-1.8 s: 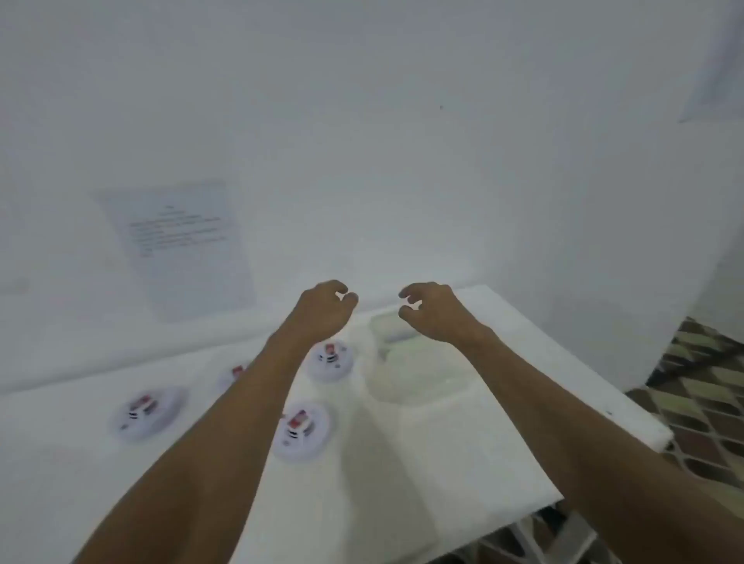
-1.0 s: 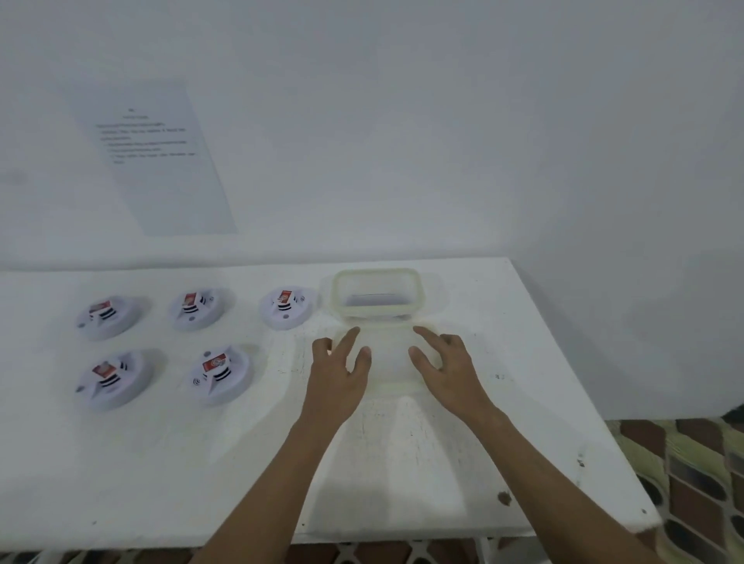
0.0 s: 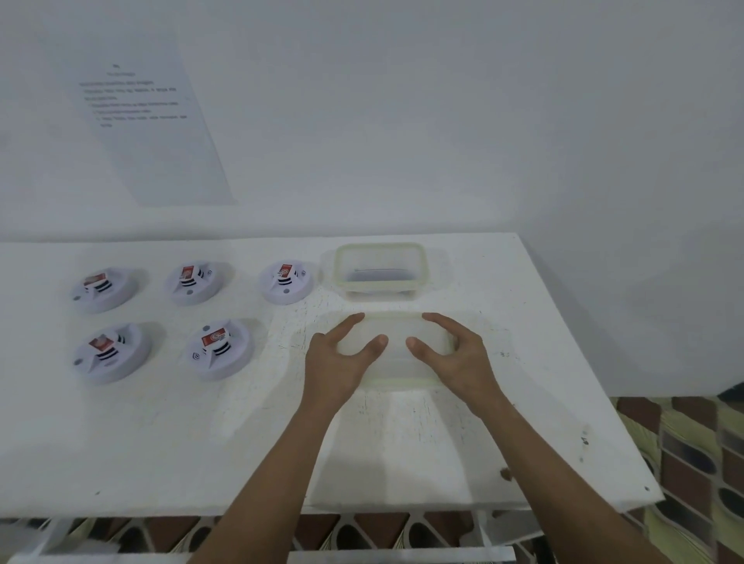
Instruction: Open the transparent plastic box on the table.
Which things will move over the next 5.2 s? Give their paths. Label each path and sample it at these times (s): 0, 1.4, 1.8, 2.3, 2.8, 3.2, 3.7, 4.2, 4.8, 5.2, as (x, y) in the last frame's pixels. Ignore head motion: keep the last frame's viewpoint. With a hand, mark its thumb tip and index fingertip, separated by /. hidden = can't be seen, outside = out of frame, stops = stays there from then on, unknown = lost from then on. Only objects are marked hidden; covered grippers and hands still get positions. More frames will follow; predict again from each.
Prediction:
translucent lid with green rim: (395, 347) (390, 376) (394, 374) (389, 353) (392, 357) (384, 256) (383, 259) (387, 278) (383, 249) (381, 249)
clear plastic box: (395, 365) (390, 393) (394, 389) (389, 372) (391, 363) stops
left hand: (387, 332)/(365, 308) (383, 350)/(368, 326) (378, 337)/(370, 306) (366, 340)/(323, 324) (371, 348)/(351, 326) (369, 246)/(345, 228) (368, 253)/(346, 241) (371, 271)/(344, 250) (371, 249)/(354, 235) (359, 242)/(346, 230)
right hand: (409, 338)/(421, 313) (391, 350)/(396, 325) (384, 353)/(378, 327) (419, 344)/(443, 315) (420, 349)/(432, 320) (403, 248)/(420, 227) (398, 253)/(415, 240) (402, 274)/(420, 255) (396, 251)/(408, 241) (403, 242)/(412, 233)

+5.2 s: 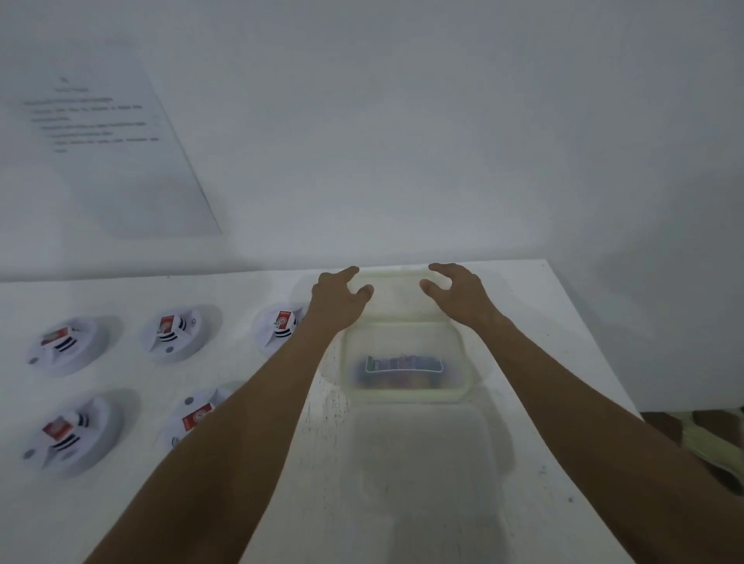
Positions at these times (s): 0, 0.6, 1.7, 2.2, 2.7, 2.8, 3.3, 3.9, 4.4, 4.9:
translucent lid with green rim: (405, 358) (413, 377) (411, 349) (413, 349) (411, 348) (411, 348) (412, 349) (408, 349) (400, 356) (401, 344)
clear plastic box of batteries: (402, 372) (411, 392) (412, 367) (416, 365) (414, 365) (414, 366) (415, 365) (411, 366) (401, 375) (402, 365)
left hand: (369, 283)/(353, 266) (380, 345)/(366, 326) (398, 348)/(363, 283) (397, 325)/(380, 298) (408, 324)/(390, 298) (409, 325)/(389, 298) (409, 326)/(389, 302) (399, 322)/(373, 273) (382, 335)/(364, 298) (391, 335)/(352, 310)
right hand: (421, 282)/(430, 268) (429, 349)/(432, 326) (408, 333)/(413, 296) (419, 320)/(421, 295) (413, 321)/(413, 303) (412, 320)/(414, 303) (409, 321)/(411, 301) (404, 330)/(406, 295) (410, 365)/(425, 309) (425, 333)/(429, 311)

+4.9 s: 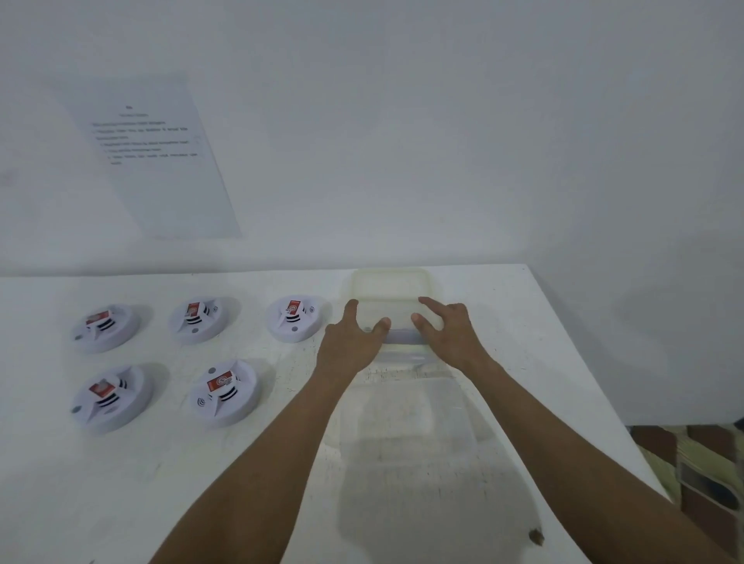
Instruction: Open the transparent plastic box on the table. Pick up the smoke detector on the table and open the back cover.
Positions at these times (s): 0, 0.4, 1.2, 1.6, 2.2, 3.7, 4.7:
clear plastic box: (407, 420) (407, 420) (407, 420) (407, 420) (407, 420) (407, 374) (412, 373)
translucent lid with green rim: (394, 322) (398, 323) (395, 269) (392, 286) stops
left hand: (385, 316)/(353, 298) (390, 322)/(363, 293) (386, 269)/(357, 244) (382, 287)/(354, 268) (399, 391)/(372, 343) (411, 403)/(349, 354) (213, 388)/(205, 350)
right hand: (415, 316)/(420, 301) (414, 317)/(423, 299) (408, 275)/(420, 255) (409, 289)/(424, 273) (434, 395)/(436, 352) (428, 410)/(456, 350) (237, 400)/(256, 351)

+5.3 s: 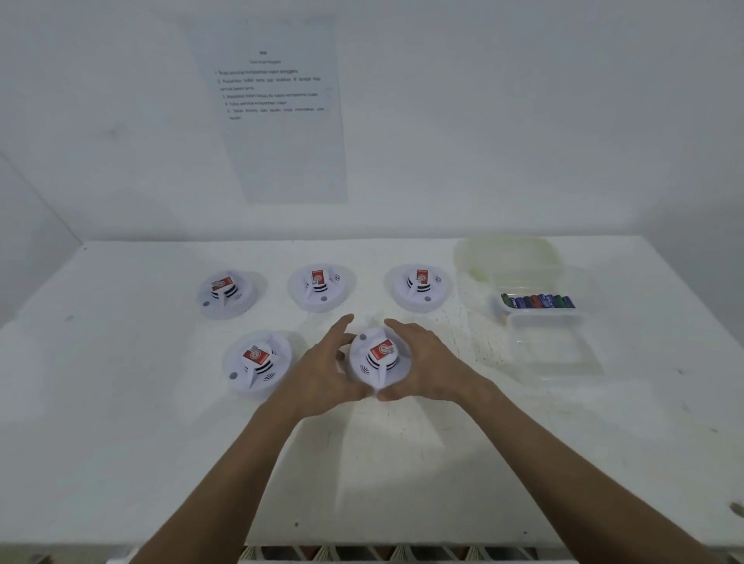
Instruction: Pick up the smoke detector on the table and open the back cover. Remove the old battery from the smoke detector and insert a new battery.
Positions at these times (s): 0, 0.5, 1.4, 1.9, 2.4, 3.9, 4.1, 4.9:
round white smoke detector: (379, 357) (430, 331) (461, 332) (465, 330) (472, 344) (464, 347) (470, 340) (450, 353)
white plastic back cover: hidden (418, 333) (464, 330) (467, 328) (474, 340) (461, 345) (436, 333) (398, 375)
left hand: (377, 396)/(356, 323) (401, 366)/(394, 306) (468, 366)/(448, 299) (461, 354)/(448, 303) (456, 366)/(457, 314) (453, 377)/(426, 337) (431, 368)/(408, 335) (413, 359)/(409, 323)
right hand: (376, 397)/(381, 347) (420, 373)/(417, 293) (461, 386)/(448, 298) (466, 383)/(450, 297) (486, 393)/(451, 311) (470, 390)/(443, 313) (480, 388)/(452, 309) (461, 403)/(438, 322)

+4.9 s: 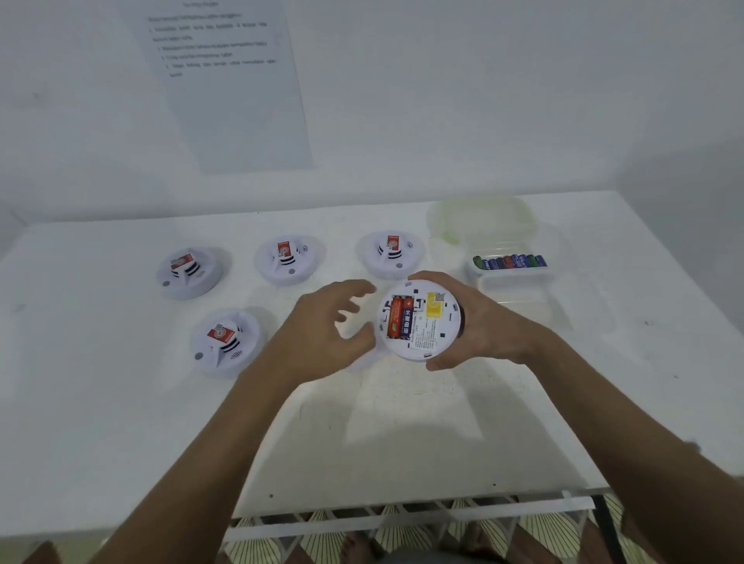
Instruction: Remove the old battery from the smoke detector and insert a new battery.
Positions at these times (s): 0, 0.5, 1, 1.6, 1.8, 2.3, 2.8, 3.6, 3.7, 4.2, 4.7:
round white smoke detector: (418, 320) (467, 298) (538, 274) (596, 264) (605, 265) (590, 280) (587, 279) (570, 280) (569, 280) (570, 274) (586, 281)
red-orange battery: (394, 317) (435, 298) (512, 272) (551, 252) (509, 278) (493, 326) stops
dark blue and red battery: (407, 319) (451, 297) (526, 271) (587, 258) (596, 260) (580, 275) (578, 274) (570, 270) (570, 270) (554, 259) (513, 301)
left hand: (379, 327)/(376, 291) (440, 318)/(434, 296) (504, 286)/(518, 262) (539, 250)/(539, 255) (514, 270)/(510, 262) (497, 304)/(490, 300) (536, 270)/(540, 253) (573, 289)/(569, 255) (573, 289)/(569, 255) (557, 250)/(547, 227) (523, 297)/(515, 287)
right hand: (430, 368)/(406, 289) (477, 346)/(446, 269) (548, 320)/(515, 248) (603, 311)/(580, 236) (612, 312)/(591, 236) (595, 328)/(576, 253) (592, 325)/(574, 248) (576, 321)/(550, 247) (576, 322)/(549, 248) (574, 320)/(553, 246) (589, 325)/(574, 252)

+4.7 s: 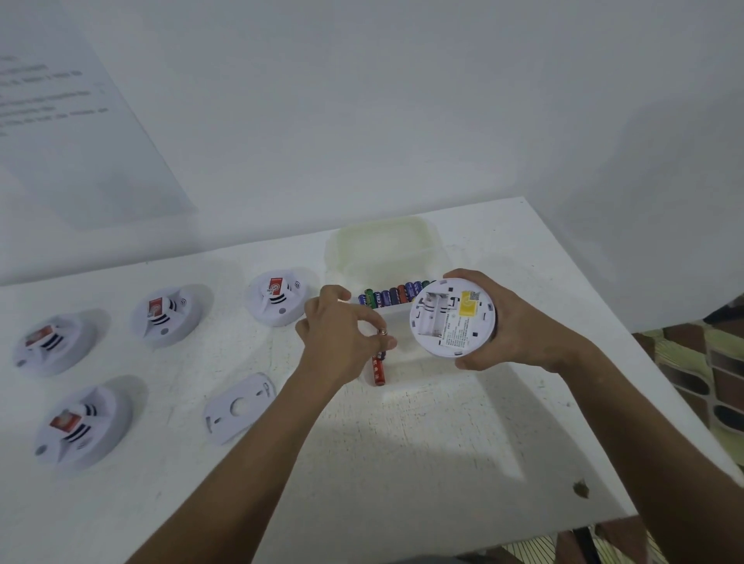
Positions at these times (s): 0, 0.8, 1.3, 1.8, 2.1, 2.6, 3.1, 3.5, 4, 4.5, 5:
round white smoke detector: (452, 317) (464, 309) (458, 308) (455, 303) (444, 299) (443, 299) (432, 306) (447, 296) (463, 297) (452, 297) (405, 309)
dark blue and red battery: (382, 347) (387, 365) stops
green battery: (371, 298) (371, 298) (369, 294) (370, 265) (412, 279) (410, 304) (407, 295) (421, 291) (438, 292) (425, 291) (375, 311)
blue and yellow battery: (363, 300) (363, 300) (363, 300) (363, 300) (363, 300) (363, 300) (363, 300) (363, 300) (365, 301) (366, 268) (368, 282)
left hand: (399, 338)/(386, 329) (376, 299)/(369, 303) (380, 296)/(363, 292) (376, 253)/(370, 250) (421, 278)/(413, 260) (422, 318)/(421, 286) (412, 316)/(394, 279) (362, 276)/(360, 267) (372, 304)/(358, 302) (370, 258)/(365, 252) (380, 289)/(377, 283)
right hand: (458, 367)/(439, 287) (468, 361)/(450, 277) (465, 359)/(443, 277) (459, 353)/(443, 272) (444, 346)/(431, 268) (442, 347)/(427, 266) (442, 357)/(415, 274) (451, 348)/(434, 265) (466, 347)/(450, 267) (457, 348)/(440, 265) (411, 362)/(388, 271)

